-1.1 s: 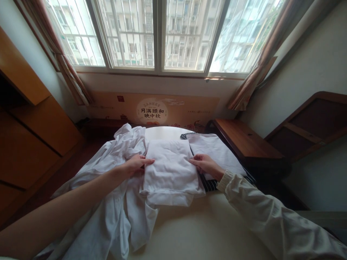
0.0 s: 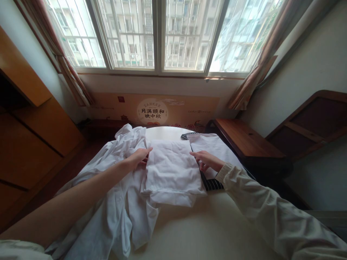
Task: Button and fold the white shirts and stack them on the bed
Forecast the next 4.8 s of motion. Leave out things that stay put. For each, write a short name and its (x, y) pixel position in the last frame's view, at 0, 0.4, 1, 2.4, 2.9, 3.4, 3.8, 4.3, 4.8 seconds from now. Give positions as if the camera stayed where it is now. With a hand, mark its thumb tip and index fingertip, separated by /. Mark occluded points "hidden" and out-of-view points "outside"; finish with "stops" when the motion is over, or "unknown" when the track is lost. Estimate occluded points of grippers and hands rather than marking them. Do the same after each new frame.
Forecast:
folded white shirt: (172, 172) (172, 173) (169, 172) (171, 175) (172, 175) (172, 172) (169, 154) (172, 131) (172, 159)
left hand: (158, 149)/(154, 155) (155, 151)/(150, 153) (164, 158)/(159, 146) (169, 153)/(168, 143) (163, 147)/(159, 141) (163, 143)/(158, 141) (163, 127)/(158, 124) (156, 136)/(154, 135) (161, 174)/(162, 170)
right hand: (188, 155)/(193, 160) (188, 157)/(195, 160) (173, 169)/(177, 152) (170, 153)/(173, 142) (177, 150)/(179, 140) (177, 147)/(179, 142) (182, 137)/(182, 134) (194, 139)/(186, 133) (191, 184)/(181, 170)

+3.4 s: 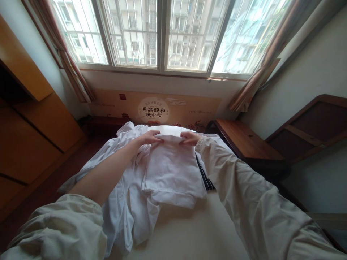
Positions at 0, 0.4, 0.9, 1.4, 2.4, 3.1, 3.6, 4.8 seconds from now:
folded white shirt: (172, 170) (170, 152) (174, 130) (175, 158) (173, 157) (174, 159) (175, 156) (222, 154)
left hand: (165, 142)/(160, 139) (166, 126)/(160, 123) (160, 134)/(157, 133) (163, 171)/(164, 168) (157, 150)/(153, 144) (161, 156)/(156, 154) (162, 151)/(157, 153) (204, 147)/(199, 148)
right hand: (179, 146)/(180, 142) (184, 137)/(184, 134) (196, 138)/(188, 133) (191, 182)/(183, 168) (186, 150)/(191, 143) (183, 150)/(187, 148) (187, 145)/(186, 142) (227, 144)/(229, 140)

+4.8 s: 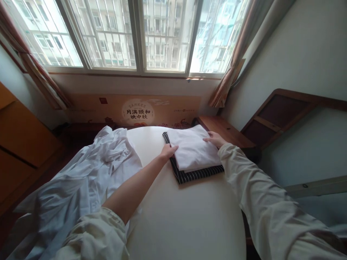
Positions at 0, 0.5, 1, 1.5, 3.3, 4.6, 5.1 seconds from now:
folded white shirt: (194, 149) (194, 148) (192, 146) (179, 142) stops
loose white button-up shirt: (87, 184) (87, 184) (87, 184) (87, 184) (82, 187) (108, 176) (121, 180)
left hand: (181, 144)/(178, 146) (182, 146)/(175, 142) (194, 166)/(188, 150) (187, 177)/(182, 156) (96, 156)/(94, 162) (99, 161)/(98, 152) (113, 163)/(110, 155)
right hand: (201, 138)/(203, 134) (200, 139)/(202, 131) (194, 152)/(192, 143) (195, 164)/(195, 149) (155, 139)/(156, 138) (181, 110)/(180, 113) (161, 134)/(171, 124)

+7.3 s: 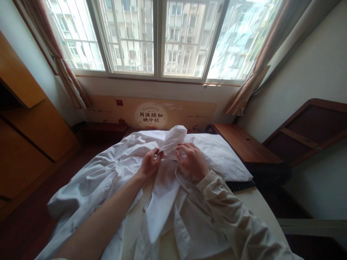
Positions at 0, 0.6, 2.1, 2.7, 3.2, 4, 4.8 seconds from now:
left hand: (163, 153)/(163, 155) (151, 147)/(152, 146) (142, 147)/(140, 149) (132, 159)/(129, 156) (156, 153)/(157, 146) (156, 151)/(156, 152) (163, 156)/(159, 155)
right hand: (178, 153)/(174, 151) (179, 180)/(173, 174) (216, 138)/(221, 138) (196, 143)/(198, 145) (191, 146)/(190, 144) (181, 149)/(182, 151) (170, 151)/(167, 148)

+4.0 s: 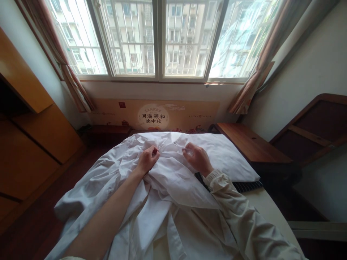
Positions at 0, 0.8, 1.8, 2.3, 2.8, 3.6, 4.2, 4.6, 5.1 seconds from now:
loose white button-up shirt: (147, 186) (146, 190) (144, 191) stops
left hand: (158, 152)/(158, 153) (165, 157)/(161, 156) (162, 150)/(164, 151) (165, 151)/(165, 152) stops
right hand: (183, 150)/(184, 152) (172, 152)/(169, 149) (166, 154)/(162, 152) (167, 153)/(165, 151) (166, 153)/(166, 151) (168, 155)/(165, 152) (166, 153)/(166, 153) (164, 155)/(168, 155) (166, 155)/(167, 157)

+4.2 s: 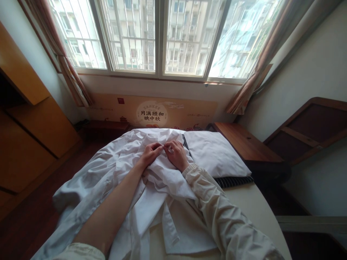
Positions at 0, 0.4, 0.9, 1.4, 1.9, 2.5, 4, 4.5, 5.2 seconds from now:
left hand: (164, 146)/(164, 148) (163, 146)/(164, 147) (163, 147)/(163, 149) (165, 148)/(164, 147) (163, 146)/(164, 146) (161, 146)/(159, 145) (156, 147)/(154, 147) (167, 148)/(164, 147) (170, 147)/(168, 146)
right hand: (165, 147)/(164, 147) (163, 149)/(166, 150) (164, 150)/(165, 151) (165, 149)/(165, 151) (166, 147)/(165, 150) (170, 144)/(171, 145) (178, 149)/(178, 151) (171, 146)/(175, 148) (169, 146)/(167, 145)

